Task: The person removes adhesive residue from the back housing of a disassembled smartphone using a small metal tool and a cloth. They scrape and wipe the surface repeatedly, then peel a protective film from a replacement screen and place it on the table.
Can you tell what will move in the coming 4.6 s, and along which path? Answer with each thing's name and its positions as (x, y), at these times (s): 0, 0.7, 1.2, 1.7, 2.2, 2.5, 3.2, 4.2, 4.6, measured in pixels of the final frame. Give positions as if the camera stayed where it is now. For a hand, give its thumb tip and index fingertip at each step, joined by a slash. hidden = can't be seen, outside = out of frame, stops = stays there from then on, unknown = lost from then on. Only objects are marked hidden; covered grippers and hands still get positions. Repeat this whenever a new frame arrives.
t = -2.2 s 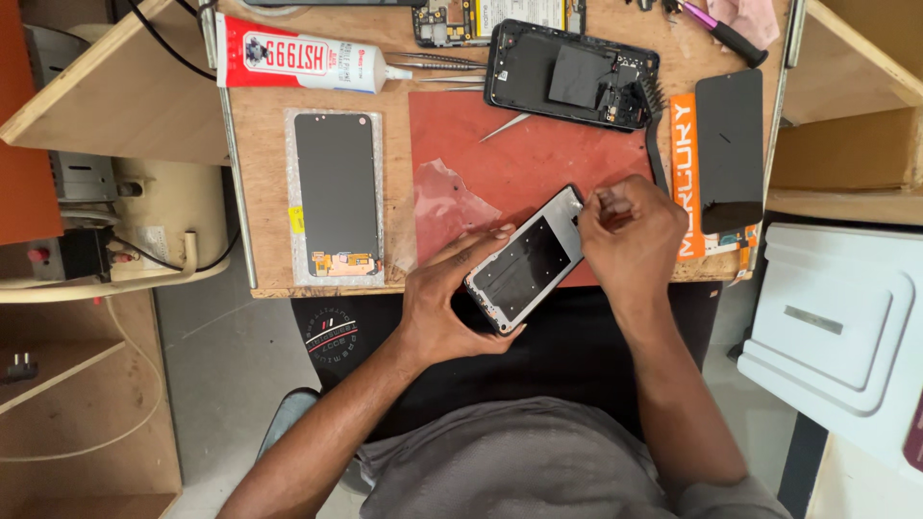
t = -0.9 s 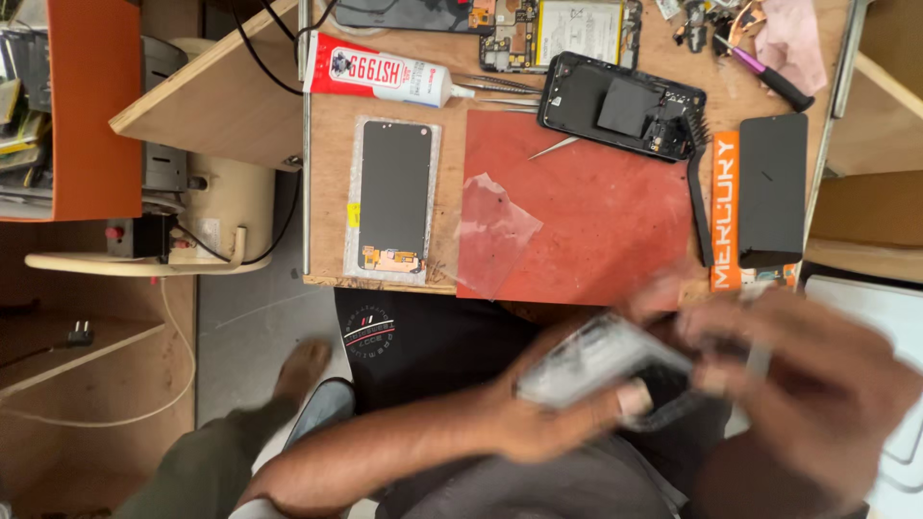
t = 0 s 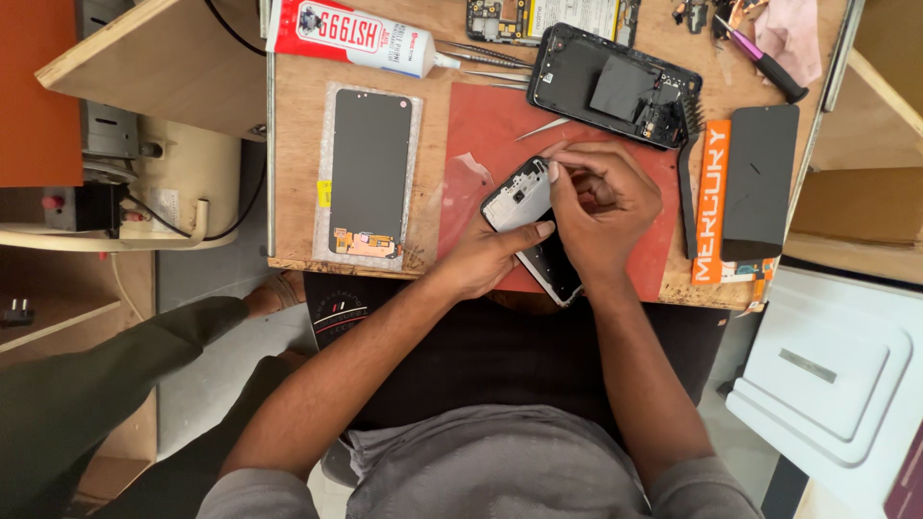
small thin metal scraping tool: (549, 163) hidden hidden hidden (682, 164) (660, 156) hidden hidden hidden
left hand: (544, 229)/(552, 190) (546, 240)/(555, 200) (553, 232)/(570, 197) (559, 233)/(564, 171) (559, 250)/(572, 166) (563, 246)/(577, 155) (554, 254)/(563, 181) (559, 238)/(576, 181) (549, 247)/(569, 204)
right hand: (557, 160)/(559, 152) (548, 173)/(551, 167) (504, 231)/(505, 223) (523, 221)/(520, 209) (666, 171)/(673, 168) (656, 166)/(659, 167) (557, 220)/(559, 218) (517, 220)/(534, 222) (529, 210)/(546, 214)

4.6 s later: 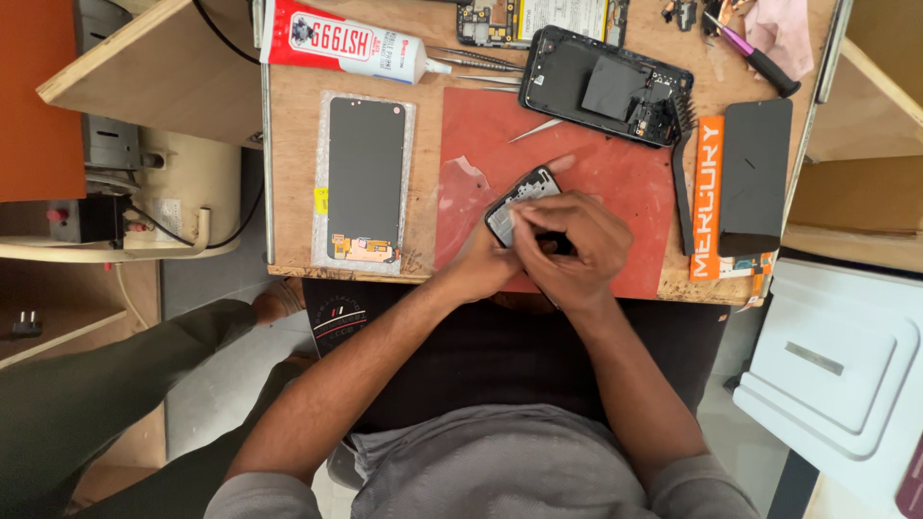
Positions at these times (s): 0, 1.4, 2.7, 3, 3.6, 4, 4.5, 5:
left hand: (543, 241)/(561, 198) (542, 249)/(556, 203) (548, 242)/(563, 192) (548, 245)/(556, 200) (546, 245)/(567, 171) (550, 236)/(565, 182) (542, 238)/(560, 187) (544, 247)/(551, 206)
right hand: (521, 204)/(538, 208) (549, 180)/(559, 188) (516, 203)/(531, 217) (548, 201)/(554, 201) (527, 234)/(530, 237) (509, 217)/(519, 211) (515, 208)/(531, 211) (556, 174)/(571, 180)

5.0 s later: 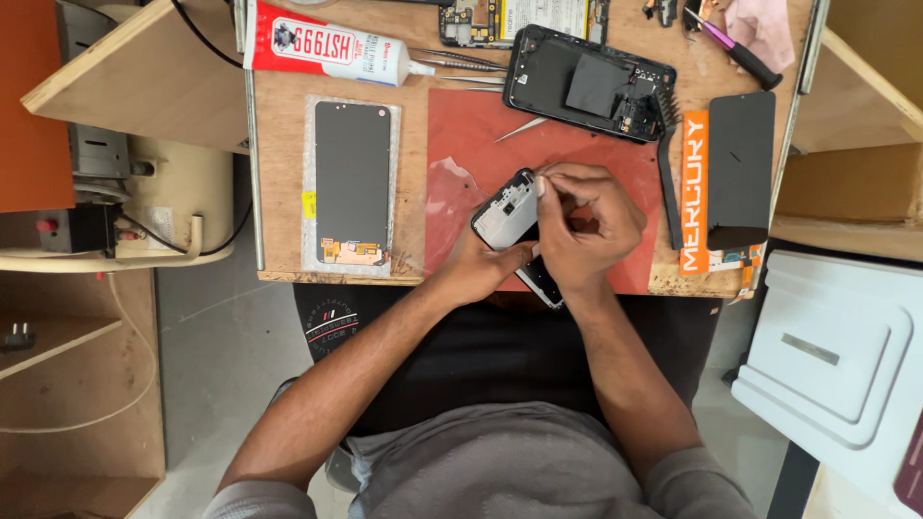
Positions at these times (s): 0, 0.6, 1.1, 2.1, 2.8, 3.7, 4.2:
silver and black phone frame: (526, 238) (528, 241) (527, 240) (625, 428) (595, 457) (578, 431) (574, 435)
small thin metal scraping tool: (538, 174) (547, 175) (541, 176) hidden hidden (663, 168) (654, 172)
left hand: (536, 250)/(542, 209) (538, 250)/(542, 215) (536, 250)/(543, 214) (643, 459)/(680, 386) (483, 293)/(649, 327) (472, 265)/(610, 330) (486, 255)/(629, 326)
right hand: (544, 177)/(558, 183) (553, 177)/(566, 183) (545, 177)/(556, 183) (774, 161)/(772, 156) (669, 169)/(672, 169) (660, 168)/(659, 170) (650, 172)/(651, 173)

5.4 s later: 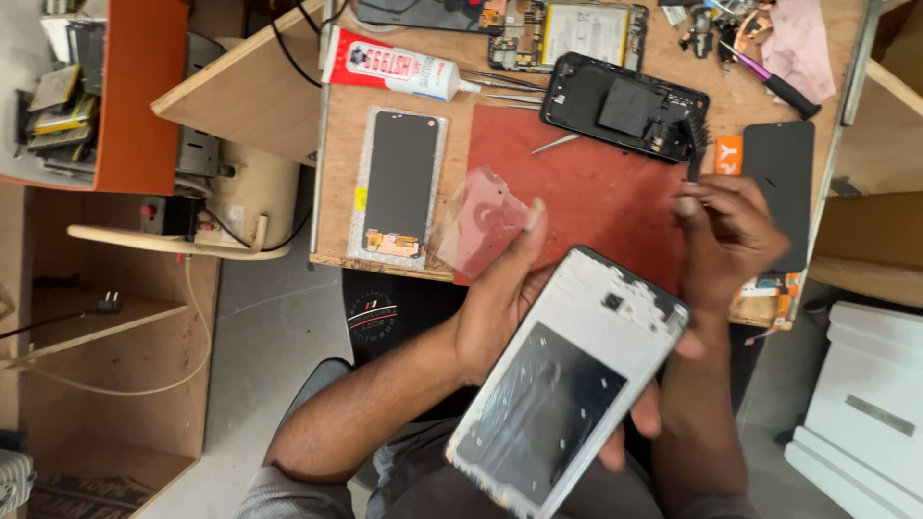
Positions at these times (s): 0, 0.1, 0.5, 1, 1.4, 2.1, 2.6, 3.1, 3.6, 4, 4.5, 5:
silver and black phone frame: (567, 385) (557, 356) (538, 307) (526, 295) (526, 294) (526, 298) (524, 298) (524, 298) (527, 298) (524, 302) (524, 297) (524, 294)
small thin metal scraping tool: hidden hidden (576, 232) (569, 221) hidden hidden hidden hidden hidden hidden hidden (664, 188)
left hand: (539, 216)/(637, 311) (562, 225)/(643, 330) (559, 210)/(600, 280) (538, 187)/(589, 274) (539, 187)/(586, 277) (540, 189)/(589, 280) (542, 193)/(589, 281) (542, 193)/(586, 284) (543, 194)/(587, 281) (543, 196)/(587, 283) (542, 192)/(607, 282) (541, 190)/(610, 284)
right hand: (681, 192)/(689, 188) (702, 215)/(712, 217) (582, 229)/(590, 220) (573, 226)/(584, 220) (563, 235)/(566, 225) (569, 234)/(570, 223) (574, 237)/(571, 230) (575, 235)/(570, 229) (582, 227)/(582, 219) (573, 234)/(576, 228) (618, 216)/(626, 212) (660, 193)/(661, 197)

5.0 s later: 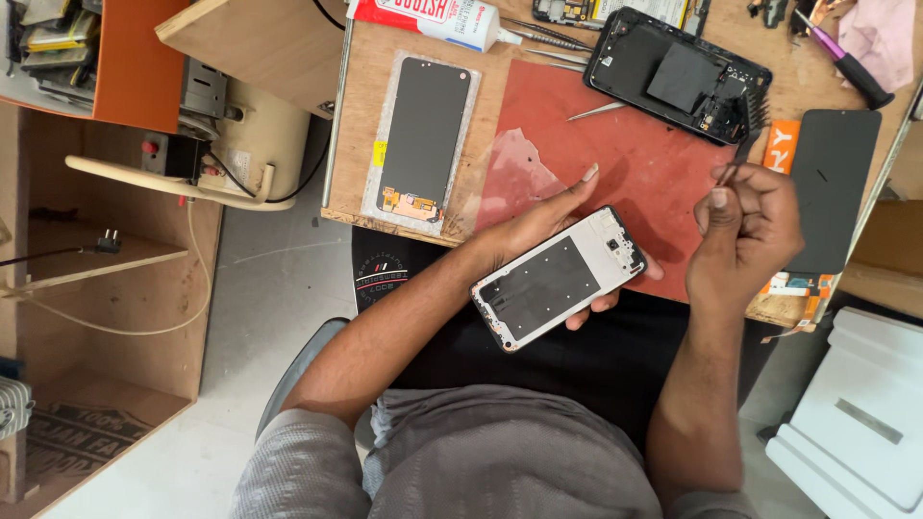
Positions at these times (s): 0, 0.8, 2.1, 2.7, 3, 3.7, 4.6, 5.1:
silver and black phone frame: (558, 280) (557, 280) (558, 285) (558, 288) (673, 385) (689, 286) (693, 280) (698, 290)
small thin metal scraping tool: (728, 176) (501, 294) hidden hidden hidden (659, 304) (667, 286) (672, 276)
left hand: (593, 166)/(655, 277) (596, 182)/(617, 222) (607, 203)/(617, 211) (591, 181)/(647, 265) (604, 277)/(732, 298) (725, 324)/(752, 209) (732, 318)/(749, 200) (729, 306)/(754, 203)
right hand: (724, 182)/(722, 186) (510, 299)/(513, 288) (499, 311)/(494, 302) (691, 255)/(708, 251) (824, 272)/(832, 278) (659, 298)/(711, 288) (658, 290)/(710, 289) (671, 272)/(720, 266)

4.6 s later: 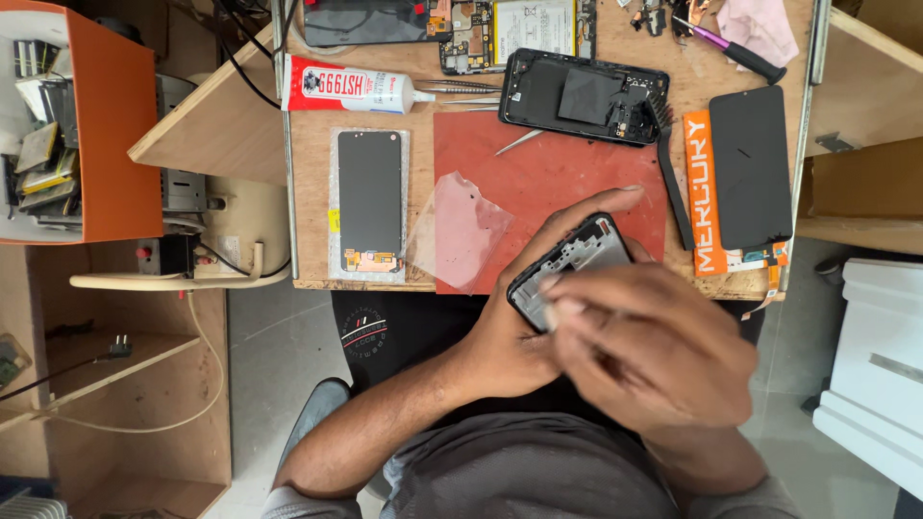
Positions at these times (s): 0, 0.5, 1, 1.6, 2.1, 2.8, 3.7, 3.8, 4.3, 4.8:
silver and black phone frame: (584, 288) (590, 296) (584, 290) (585, 285) (580, 304) (585, 315) (583, 316) (586, 316) (587, 320) (599, 317)
small thin metal scraping tool: (547, 300) (550, 291) hidden hidden (577, 319) (545, 319) (584, 287) (593, 281) (629, 265) (667, 281)
left hand: (621, 316)/(616, 207) (615, 306)/(621, 210) (616, 305)/(603, 188) (606, 322)/(598, 201) (596, 316)/(610, 214) (620, 331)/(627, 226) (613, 315)/(625, 223) (604, 324)/(621, 229) (604, 331)/(631, 225) (616, 327)/(646, 226)
right hand: (552, 303)/(579, 297) (554, 286)/(581, 276) (526, 371)/(557, 389) (542, 356)/(575, 392) (582, 313)/(603, 304) (549, 319)/(575, 313) (586, 291)/(614, 293) (598, 287)/(619, 283) (629, 263)/(660, 270) (646, 270)/(681, 263)

